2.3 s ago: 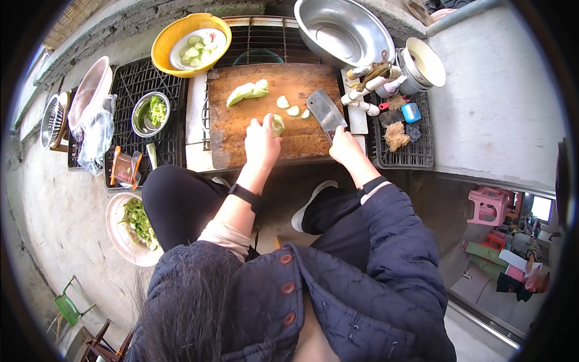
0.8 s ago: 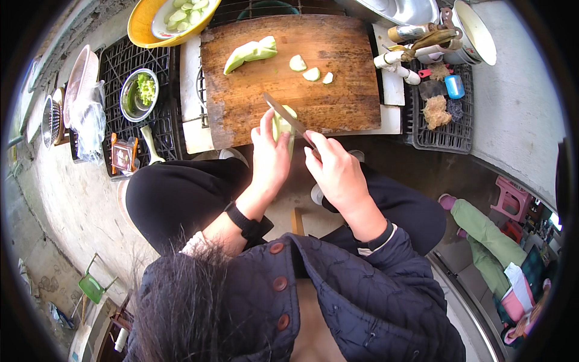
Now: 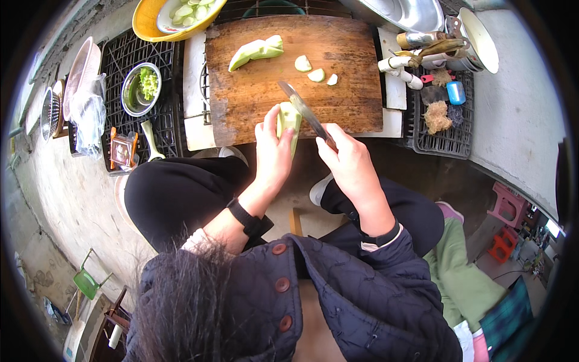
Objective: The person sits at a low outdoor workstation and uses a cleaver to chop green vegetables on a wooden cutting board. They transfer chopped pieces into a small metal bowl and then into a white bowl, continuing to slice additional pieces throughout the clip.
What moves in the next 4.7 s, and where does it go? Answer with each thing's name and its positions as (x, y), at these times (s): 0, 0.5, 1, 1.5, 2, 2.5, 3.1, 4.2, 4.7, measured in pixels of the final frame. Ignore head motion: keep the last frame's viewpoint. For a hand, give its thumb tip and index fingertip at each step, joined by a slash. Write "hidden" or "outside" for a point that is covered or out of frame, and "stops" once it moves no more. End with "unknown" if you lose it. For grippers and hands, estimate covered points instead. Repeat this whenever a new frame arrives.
right hand: (320, 142)/(325, 130) (313, 140)/(316, 129) (319, 143)/(324, 133) (315, 135)/(320, 128) (317, 135)/(322, 128) (308, 134)/(313, 127) (313, 138)/(318, 132) (310, 136)/(316, 129) (312, 132)/(319, 126)

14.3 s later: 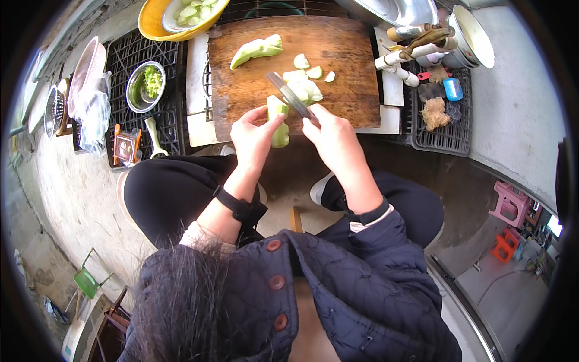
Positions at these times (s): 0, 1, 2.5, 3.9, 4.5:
steel cleaver: (289, 95) (288, 97) (282, 100) (290, 88) (301, 91)
peeled green gourd piece: (279, 120) (280, 118) (278, 116) (278, 115) (270, 110)
left hand: (282, 115)/(271, 108) (288, 119)/(271, 110) (284, 114)/(270, 107) (276, 111)/(268, 102) (275, 110)/(259, 96)
right hand: (306, 122)/(311, 116) (307, 125)/(312, 118) (297, 124)/(302, 116) (306, 115)/(312, 106) (316, 124)/(326, 109)

